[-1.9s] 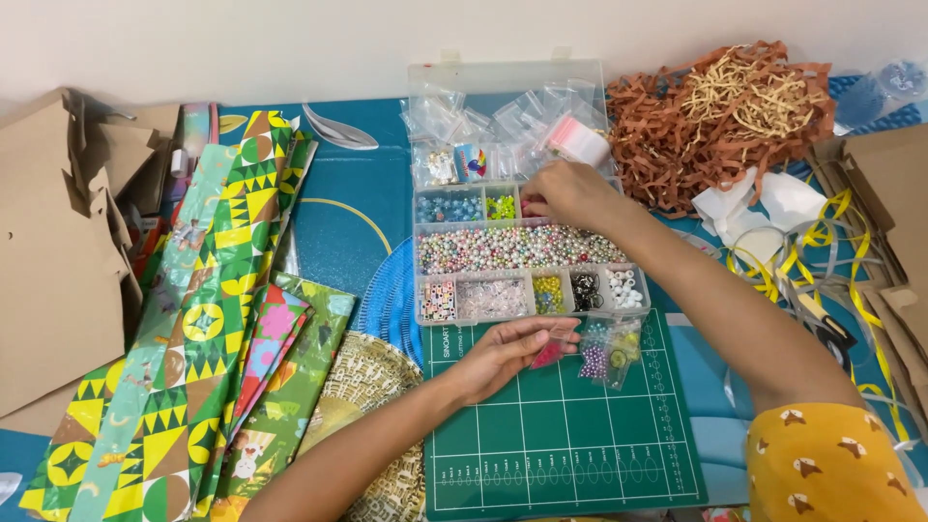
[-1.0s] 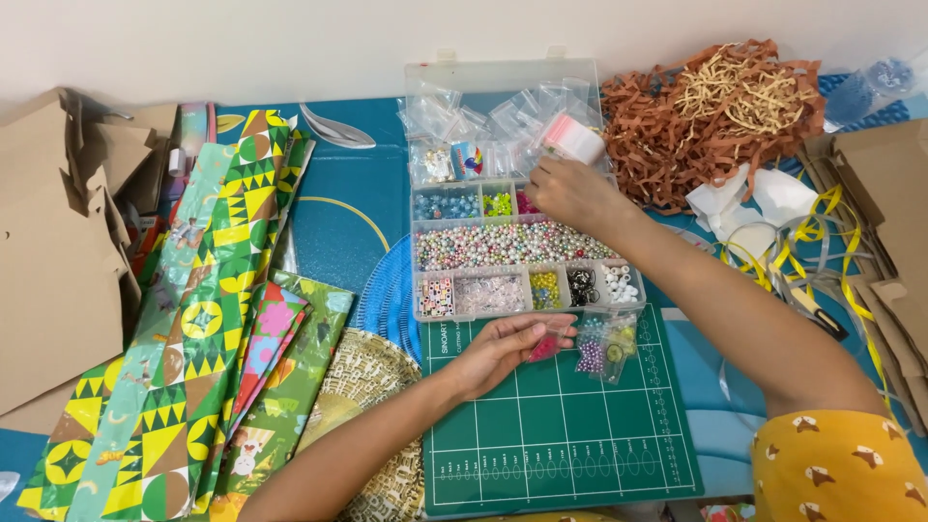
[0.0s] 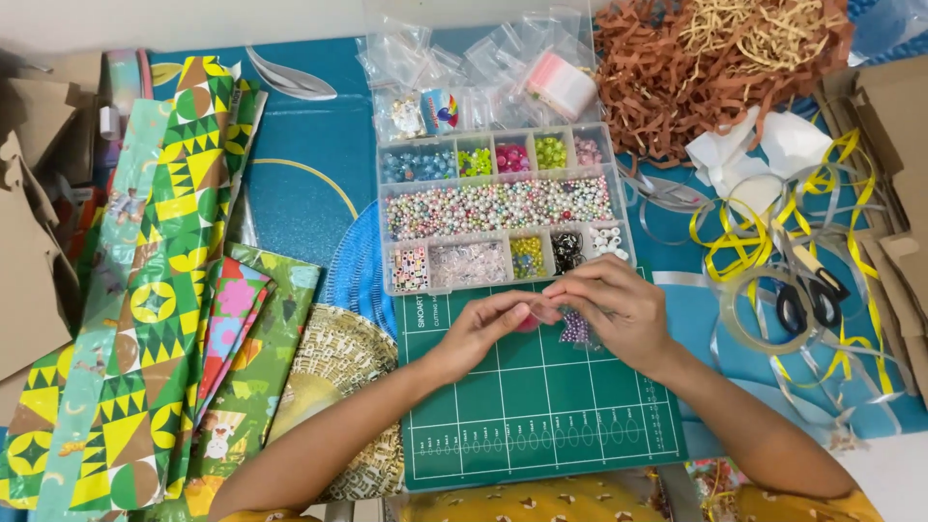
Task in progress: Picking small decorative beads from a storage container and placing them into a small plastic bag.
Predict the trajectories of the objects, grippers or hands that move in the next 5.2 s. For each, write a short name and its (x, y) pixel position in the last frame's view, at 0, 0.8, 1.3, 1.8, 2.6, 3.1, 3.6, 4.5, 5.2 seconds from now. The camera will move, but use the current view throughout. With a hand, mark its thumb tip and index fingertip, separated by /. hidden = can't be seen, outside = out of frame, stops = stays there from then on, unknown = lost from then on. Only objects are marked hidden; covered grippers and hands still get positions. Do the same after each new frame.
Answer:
right hand: (556, 293)/(551, 287) (555, 301)/(546, 295) (553, 312)/(553, 305) (555, 308)/(550, 303) (557, 303)/(551, 281) (556, 309)/(544, 286) (555, 305)/(537, 283) (510, 159)/(511, 169) (517, 148)/(516, 155)

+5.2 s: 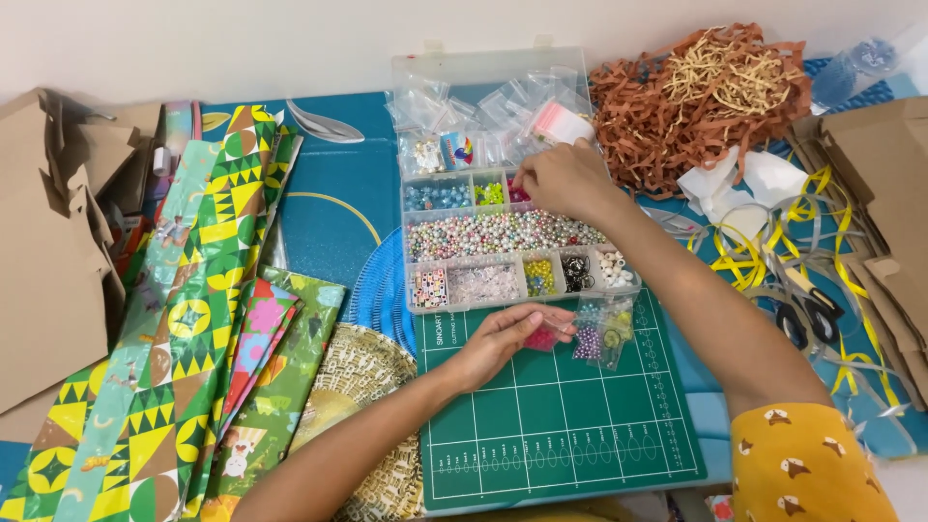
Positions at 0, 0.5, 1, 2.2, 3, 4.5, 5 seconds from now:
right hand: (526, 182)/(525, 189) (528, 188)/(532, 191) (538, 186)/(533, 197) (522, 201)/(523, 202) (511, 200)/(516, 194) (568, 307)/(560, 295) (575, 306)/(565, 298)

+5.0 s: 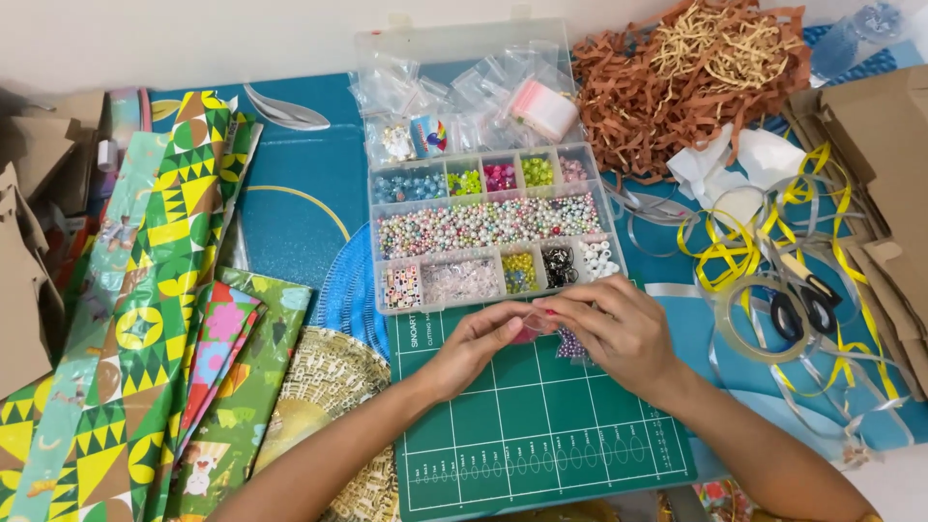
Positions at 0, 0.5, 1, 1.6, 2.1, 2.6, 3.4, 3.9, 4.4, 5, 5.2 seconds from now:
small clear plastic bag of pink beads: (529, 329) (529, 329) (529, 326) (531, 329) (529, 330) (525, 332) (526, 329) (527, 336) (533, 346) (519, 350) (515, 340)
left hand: (524, 317)/(549, 310) (525, 319)/(546, 310) (524, 315)/(549, 308) (527, 318)/(554, 310) (526, 320)/(547, 312) (524, 319)/(547, 311) (536, 336)/(542, 334) (537, 340)/(545, 345) (542, 346)/(555, 355) (551, 369)/(552, 353) (539, 348)/(547, 334)
right hand: (555, 308)/(542, 300) (554, 310)/(544, 300) (556, 312)/(541, 299) (567, 310)/(550, 298) (550, 318)/(532, 299) (542, 334)/(531, 310) (557, 322)/(550, 324) (552, 329)/(548, 329) (550, 347)/(553, 341) (585, 246)/(582, 234) (583, 238)/(573, 215)

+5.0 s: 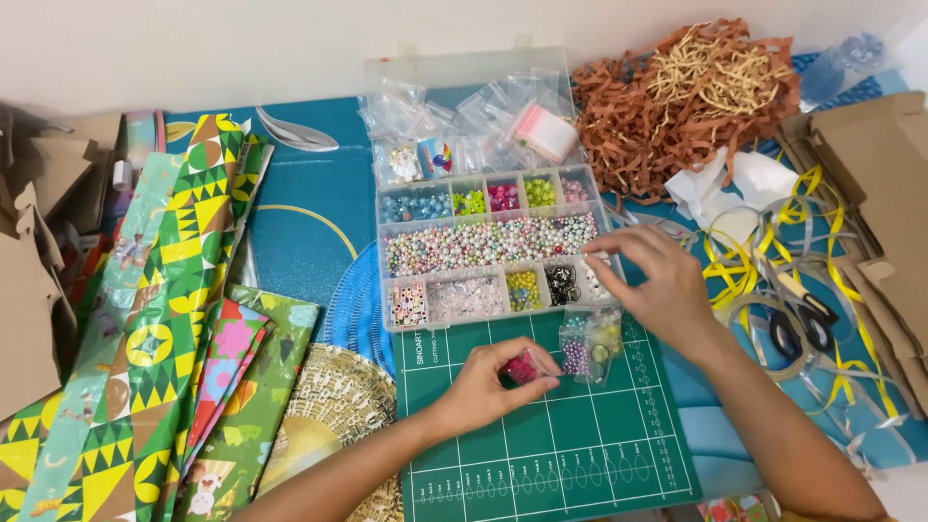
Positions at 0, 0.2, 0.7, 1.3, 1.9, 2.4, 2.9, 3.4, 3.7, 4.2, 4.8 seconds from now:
small clear plastic bag of pink beads: (523, 367) (520, 357) (518, 347) (527, 353) (512, 357) (521, 369) (518, 362) (516, 360) stops
left hand: (556, 386)/(556, 370) (544, 364)/(551, 352) (529, 348)/(548, 330) (531, 342)/(551, 336) (547, 375)/(545, 355) (527, 344)/(547, 345) (513, 336)/(551, 339) (510, 332)/(555, 342) (510, 332)/(553, 342) (512, 331)/(553, 340) (510, 326)/(550, 334)
right hand: (587, 265)/(583, 253) (584, 258)/(575, 235) (536, 344)/(532, 333) (546, 326)/(541, 327) (497, 199)/(508, 210) (495, 203)/(493, 204) (494, 210)/(494, 210) (493, 212)/(493, 206) (493, 208)/(496, 211) (495, 214)/(496, 210) (503, 192)/(503, 190)

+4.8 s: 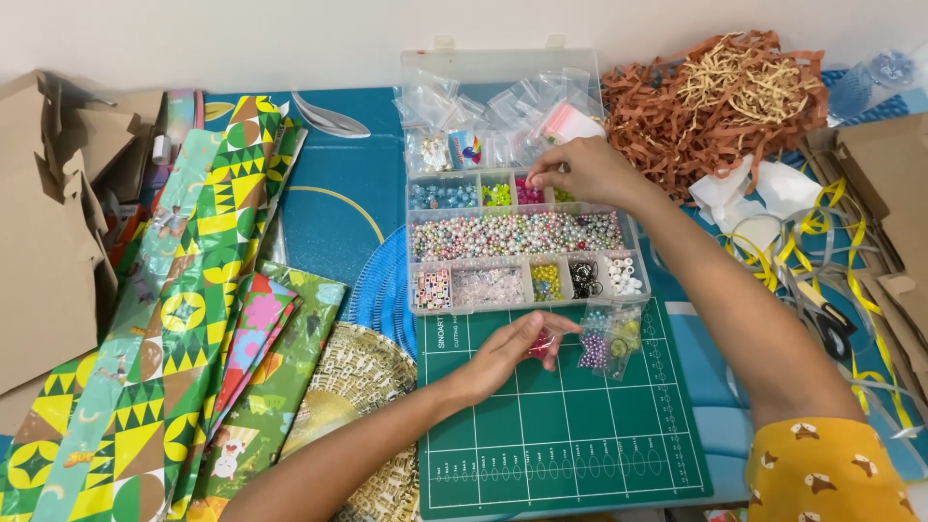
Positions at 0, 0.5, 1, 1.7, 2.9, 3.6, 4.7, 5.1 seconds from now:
small pink bead: (531, 186) (567, 271) (575, 319) hidden hidden hidden hidden hidden
right hand: (533, 185)/(533, 184) (568, 268)/(563, 262) (579, 318)/(573, 312) (583, 309)/(565, 304) (573, 316)/(563, 293) (556, 177)/(559, 185) (541, 196)/(535, 205) (531, 199)/(532, 204)

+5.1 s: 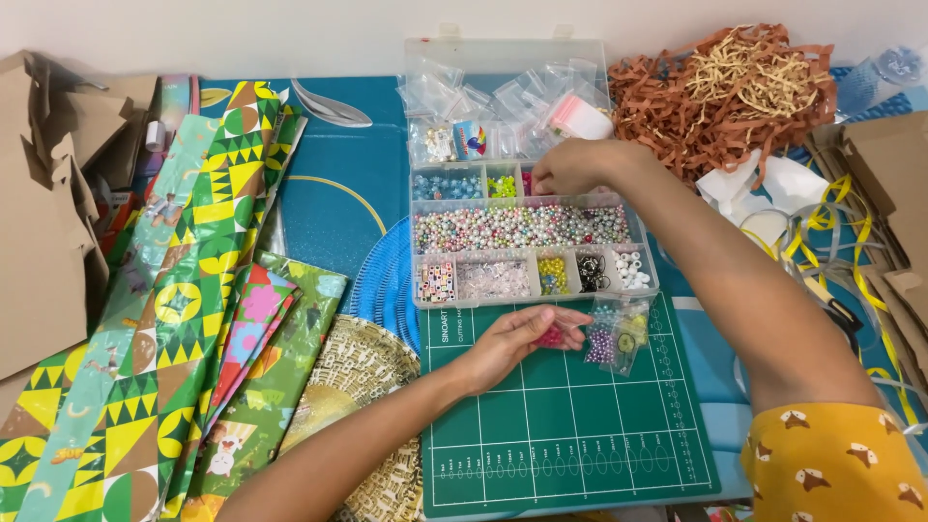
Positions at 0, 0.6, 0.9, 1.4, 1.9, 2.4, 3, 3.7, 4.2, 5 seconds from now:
small pink bead: hidden hidden hidden hidden hidden hidden hidden hidden (574, 279) (593, 326)
right hand: (537, 193)/(537, 198) (541, 192)/(540, 197) (544, 196)/(542, 199) (543, 198)/(543, 198) (566, 207)/(547, 205) (544, 201)/(546, 198) (557, 209)/(547, 197) (543, 196)/(537, 189) (583, 276)/(572, 271) (593, 320)/(585, 314)

